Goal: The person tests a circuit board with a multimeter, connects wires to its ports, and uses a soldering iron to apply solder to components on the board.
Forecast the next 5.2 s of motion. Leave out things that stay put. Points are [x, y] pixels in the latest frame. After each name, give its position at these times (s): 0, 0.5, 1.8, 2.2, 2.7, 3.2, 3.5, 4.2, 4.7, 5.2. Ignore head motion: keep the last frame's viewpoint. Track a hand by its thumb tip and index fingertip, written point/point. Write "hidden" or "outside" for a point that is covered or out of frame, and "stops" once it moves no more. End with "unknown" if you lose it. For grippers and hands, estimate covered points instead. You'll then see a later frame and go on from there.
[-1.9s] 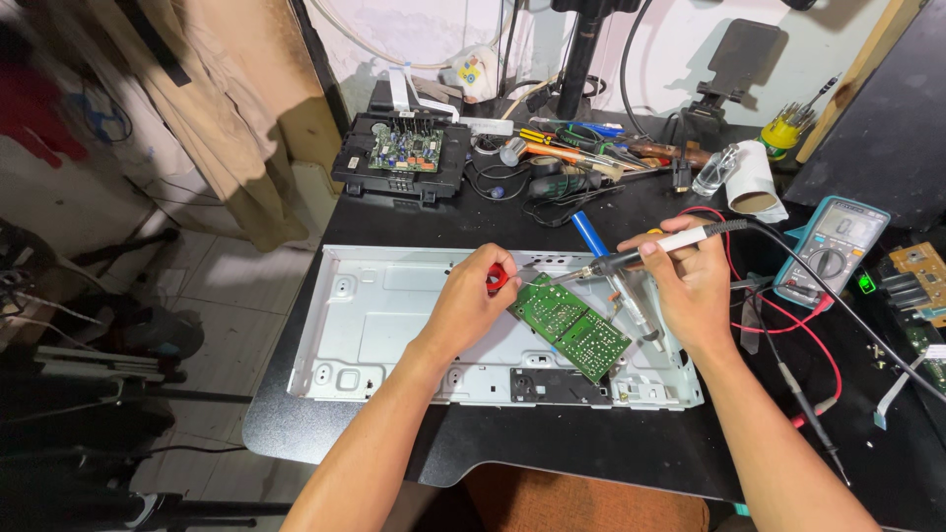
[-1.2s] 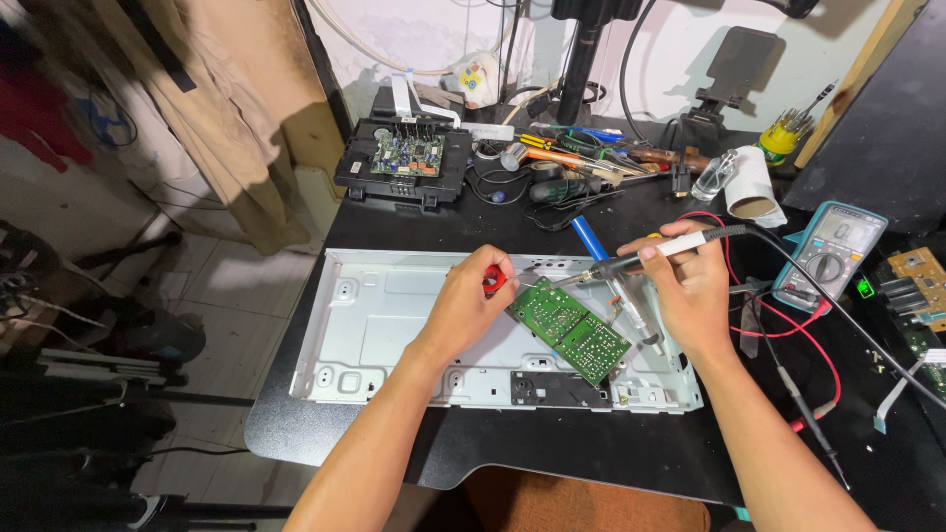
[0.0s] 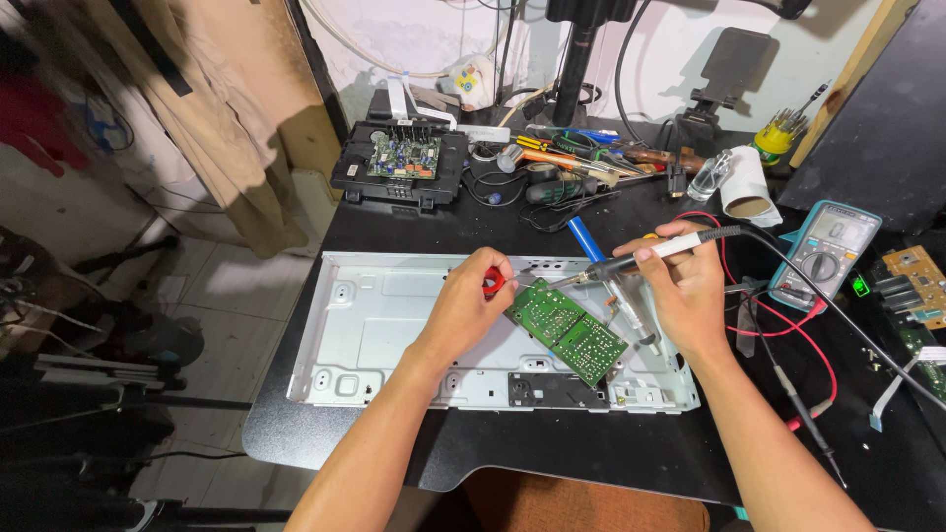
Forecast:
soldering iron with white handle: [634, 257] [646, 255] [645, 260] [645, 261] [646, 261] [650, 260] [646, 261] [645, 262] [645, 261] [661, 256]
red solder wire spool: [492, 281] [489, 279] [506, 289] [507, 291] [505, 286] [503, 287] [506, 288] [515, 292] [514, 293] [500, 281]
left hand: [516, 285]/[504, 277] [507, 281]/[501, 271] [520, 299]/[515, 283] [522, 300]/[518, 284] [519, 295]/[513, 279] [517, 296]/[512, 279] [519, 300]/[515, 282] [527, 303]/[523, 285] [528, 302]/[523, 285] [516, 289]/[512, 274]
right hand: [642, 251]/[663, 230] [653, 245]/[676, 228] [650, 250]/[673, 233] [649, 250]/[672, 232] [651, 249]/[674, 232] [656, 249]/[677, 232] [651, 250]/[674, 233] [650, 252]/[675, 234] [649, 253]/[674, 233] [668, 245]/[691, 229]

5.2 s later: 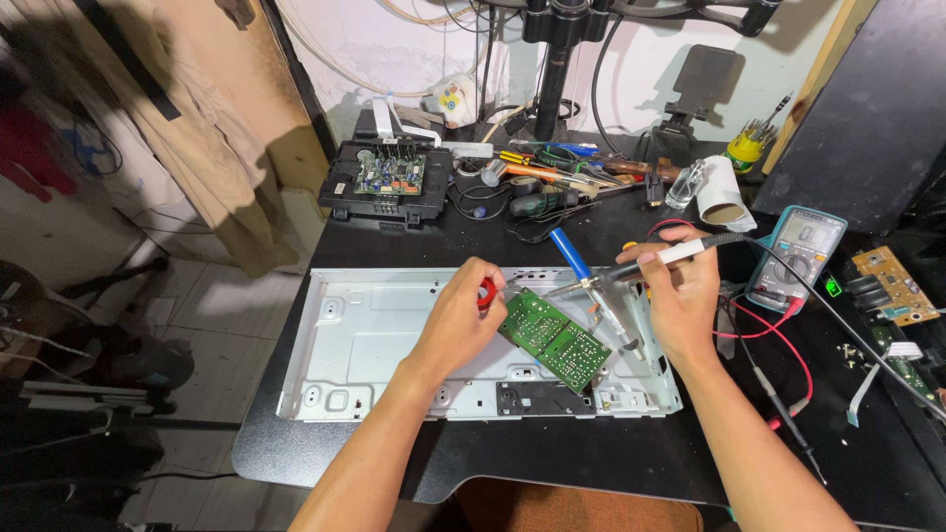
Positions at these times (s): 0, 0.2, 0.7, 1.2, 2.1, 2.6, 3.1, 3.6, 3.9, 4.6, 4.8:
soldering iron with white handle: [640, 263] [634, 263] [633, 263] [692, 225] [685, 192] [639, 233] [587, 210] [506, 258] [522, 276] hidden hidden
red solder wire spool: [485, 293] [482, 290] [478, 285] [456, 279] [421, 285] [716, 257] stops
left hand: [501, 300]/[496, 286] [495, 295]/[491, 280] [492, 293]/[489, 273] [458, 292]/[457, 264] [422, 288]/[421, 269] [246, 340]/[231, 317] [380, 347]/[391, 334] [379, 394]/[391, 390] [369, 399]/[385, 392] [449, 243]/[456, 229] [459, 257]/[467, 243]
right hand: [645, 252]/[666, 236] [639, 254]/[662, 237] [639, 253]/[660, 236] [699, 216]/[714, 210] [723, 195]/[739, 188] [670, 234]/[680, 229] [600, 205]/[610, 200] [503, 255]/[510, 246] [513, 284]/[525, 276] [664, 232]/[656, 238] [575, 256]/[575, 254]

